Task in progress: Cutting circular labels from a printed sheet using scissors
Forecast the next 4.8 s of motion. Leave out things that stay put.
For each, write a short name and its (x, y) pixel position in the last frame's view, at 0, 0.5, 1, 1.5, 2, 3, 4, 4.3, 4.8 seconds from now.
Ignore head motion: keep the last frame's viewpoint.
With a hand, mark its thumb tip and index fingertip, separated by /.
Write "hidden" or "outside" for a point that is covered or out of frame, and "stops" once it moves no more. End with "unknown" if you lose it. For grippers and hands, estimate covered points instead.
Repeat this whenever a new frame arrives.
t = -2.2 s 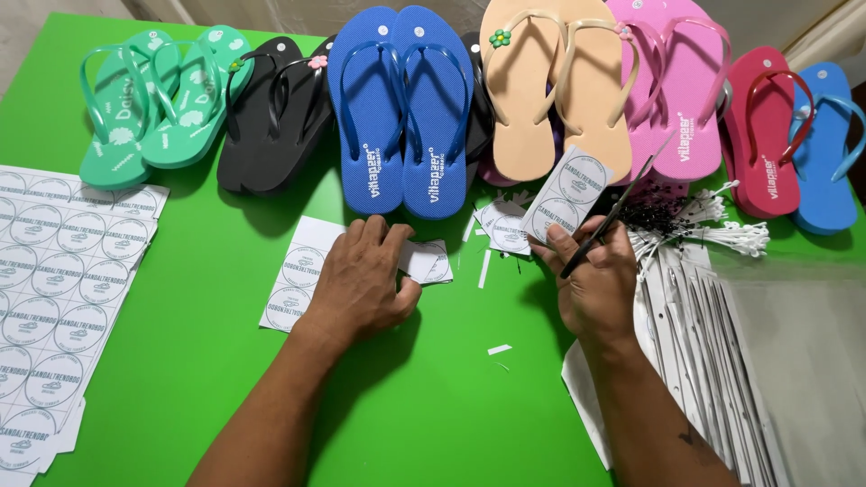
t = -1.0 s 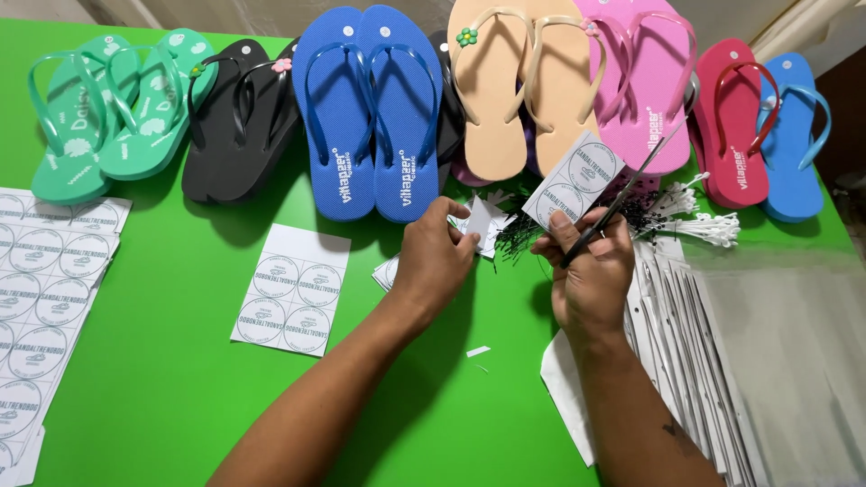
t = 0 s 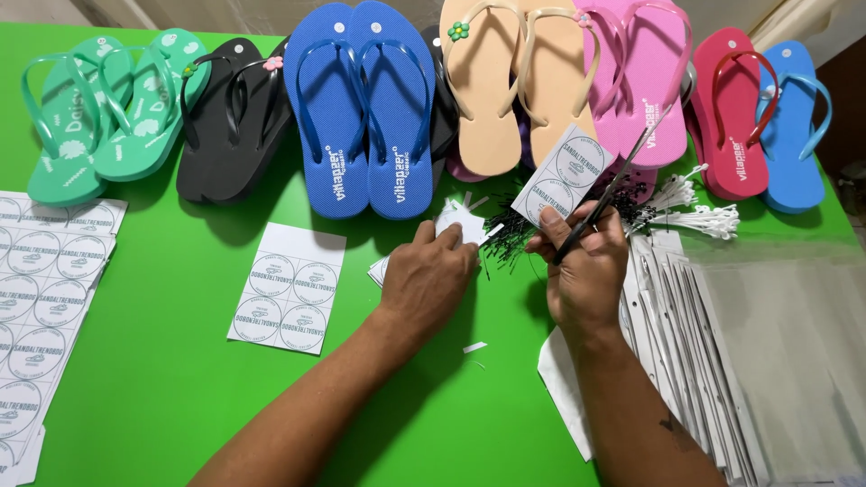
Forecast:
black-handled scissors: (602, 203) (572, 196) (498, 248) (559, 229) (564, 237) (567, 239) (442, 296) (427, 315) (427, 308)
printed label piece: (563, 177) (537, 187) (442, 251) (425, 285) (451, 290) (418, 256) (338, 203) (341, 207) (386, 234)
left hand: (469, 263)/(465, 251) (392, 240)/(378, 230) (429, 272)/(411, 240) (435, 286)/(425, 290) (449, 324)/(441, 320) (412, 260)/(403, 269) (315, 225)/(320, 222) (315, 227)/(322, 224) (362, 247)/(368, 244)
right hand: (552, 211)/(575, 212) (529, 216)/(563, 215) (458, 281)/(488, 254) (493, 239)/(511, 235) (484, 256)/(514, 241) (489, 246)/(508, 236) (434, 335)/(441, 351) (430, 372)/(443, 375) (423, 357)/(447, 369)

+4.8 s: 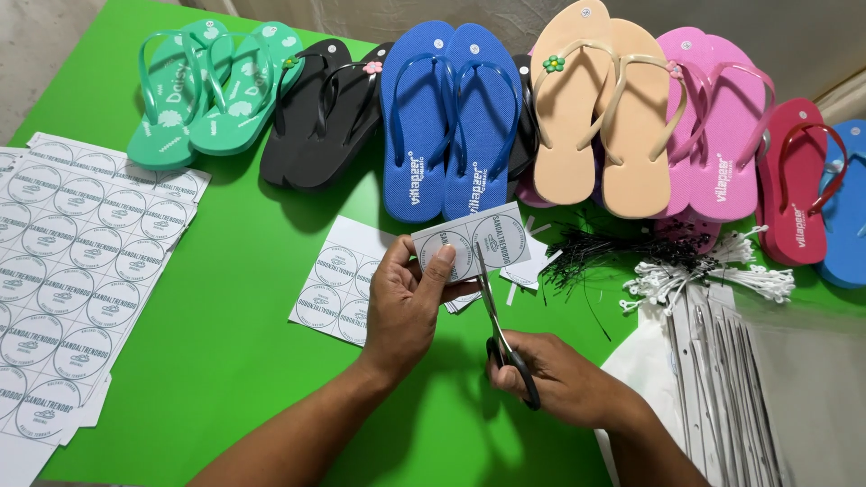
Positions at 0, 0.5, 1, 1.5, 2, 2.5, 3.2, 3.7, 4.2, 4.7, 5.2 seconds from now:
left hand: (448, 254)/(449, 252) (450, 252)/(449, 254) (451, 255)/(451, 256) (450, 256)/(452, 255) (450, 254)/(450, 255) (449, 253)/(450, 254) (446, 251)/(447, 251) (438, 245)/(441, 248) (442, 247)/(435, 263) stops
right hand: (491, 370)/(503, 385) (488, 369)/(515, 380) (487, 367)/(518, 378) (486, 365)/(518, 378) (485, 363)/(513, 380) (483, 363)/(512, 381) (479, 362)/(505, 381) (473, 368)/(515, 378) stops

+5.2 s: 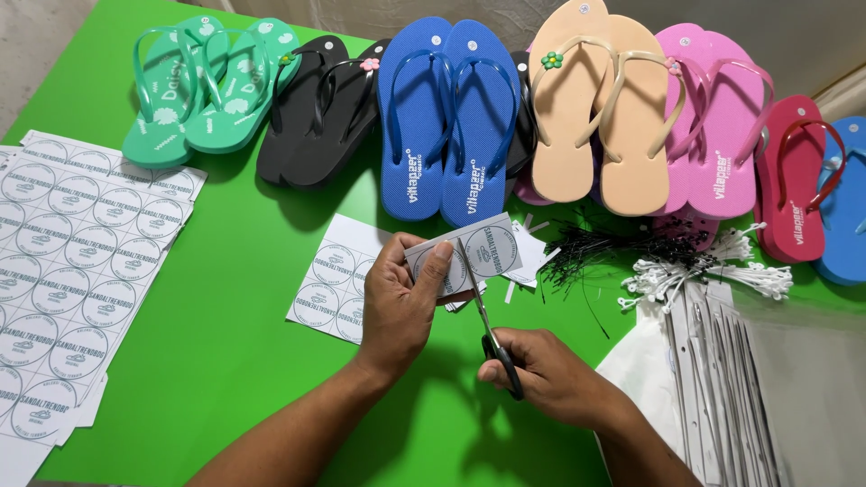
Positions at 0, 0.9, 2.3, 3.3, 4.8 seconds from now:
black-handled scissors: (486, 322) (486, 320) (528, 293) (650, 272) (585, 267)
printed label piece: (463, 254) (465, 257) (419, 236) (539, 257) (494, 240)
left hand: (445, 249)/(438, 265) (447, 252)/(440, 266) (417, 228)/(395, 218) (505, 343)/(506, 322) (503, 247)/(493, 261)
right hand: (476, 368)/(515, 374) (476, 365)/(511, 375) (496, 335)/(506, 346) (571, 268)/(599, 261) (555, 286)/(519, 291)

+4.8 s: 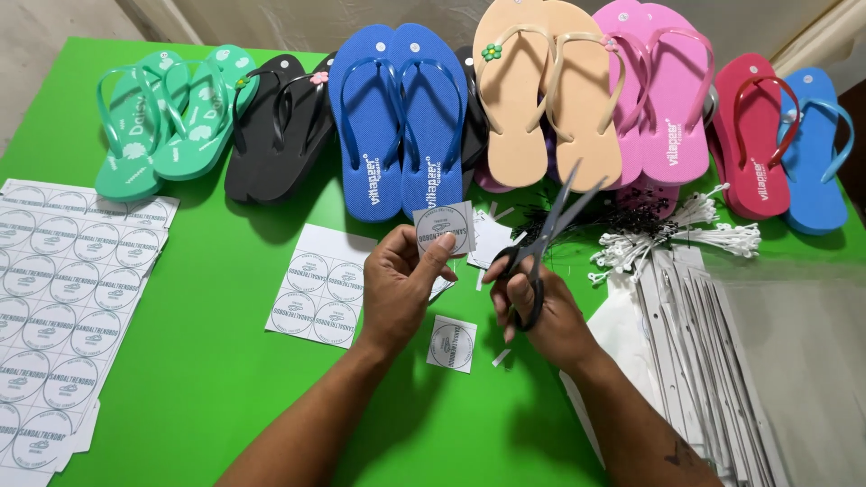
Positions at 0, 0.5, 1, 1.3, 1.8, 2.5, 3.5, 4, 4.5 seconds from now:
black-handled scissors: (540, 245) (476, 296) (475, 295) (475, 295) (475, 294) (474, 293) (472, 289) (471, 289) (464, 298)
printed label piece: (445, 229) (431, 224) (432, 226) (432, 226) (435, 226) (433, 226) (430, 224) (429, 223) (418, 238)
left hand: (453, 235)/(448, 250) (436, 229)/(434, 244) (439, 231)/(436, 246) (440, 233)/(437, 248) (442, 234)/(439, 249) (439, 233)/(436, 246) (439, 229)/(435, 241) (439, 229)/(435, 240) (424, 227)/(427, 232)
right hand: (510, 267)/(484, 276) (459, 329)/(480, 354) (458, 326)/(478, 354) (457, 324)/(478, 354) (456, 323)/(475, 353) (454, 321)/(475, 354) (454, 321)/(473, 352) (451, 321)/(473, 354) (451, 342)/(461, 357)

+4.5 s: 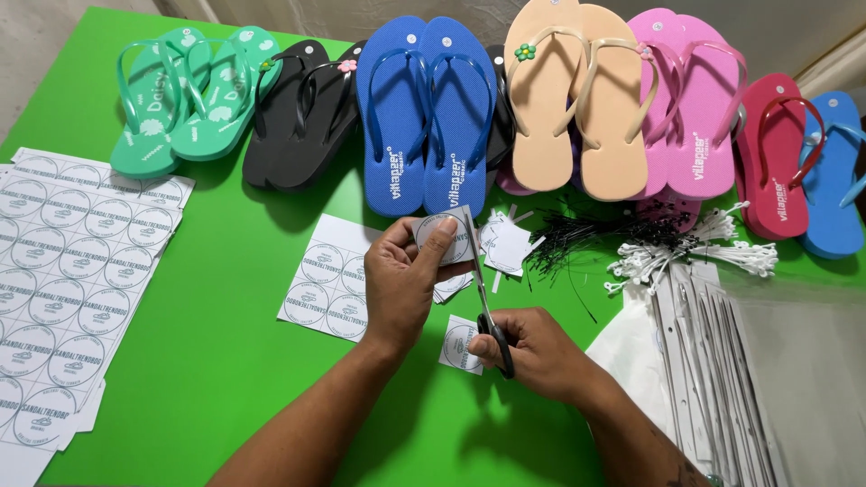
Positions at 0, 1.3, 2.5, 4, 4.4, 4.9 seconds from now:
black-handled scissors: (483, 300) (489, 298) (594, 273) (609, 260) (598, 261) (595, 258)
printed label piece: (444, 237) (450, 244) (509, 255) (479, 244) (468, 237) (451, 266)
left hand: (451, 226)/(452, 232) (461, 233)/(456, 243) (502, 265)/(502, 264) (464, 234)/(457, 238) (461, 243)/(449, 251) (440, 274)/(436, 291)
right hand: (469, 345)/(476, 360) (465, 332)/(486, 355) (511, 280)/(549, 259) (538, 259)/(566, 254) (528, 263)/(557, 258) (528, 262)/(553, 258)

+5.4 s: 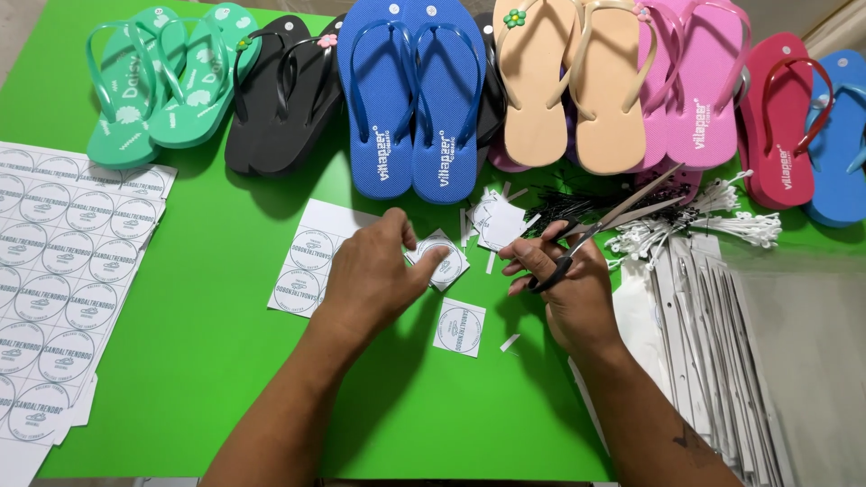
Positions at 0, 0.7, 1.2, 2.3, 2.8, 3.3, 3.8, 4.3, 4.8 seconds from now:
black-handled scissors: (590, 233) (555, 235) (540, 230) (560, 234) (535, 236) (536, 228) (468, 260) (499, 234) (538, 214)
printed label piece: (459, 327) (459, 327) (459, 327) (459, 327) (459, 327) (459, 327) (459, 327) (459, 327) (451, 302)
left hand: (441, 257)/(407, 255) (439, 261)/(419, 225) (398, 255)/(393, 259) (402, 247)/(403, 235) (402, 255)/(408, 239) (410, 266)/(409, 245) (419, 263)/(410, 240) (443, 293)/(420, 233) (433, 293)/(412, 236)
right hand: (522, 240)/(544, 236) (489, 257)/(509, 240) (481, 264)/(487, 241) (497, 250)/(507, 236) (480, 270)/(491, 255) (479, 254)/(483, 241) (462, 286)/(487, 247) (466, 258)/(503, 235) (494, 237)/(539, 227)

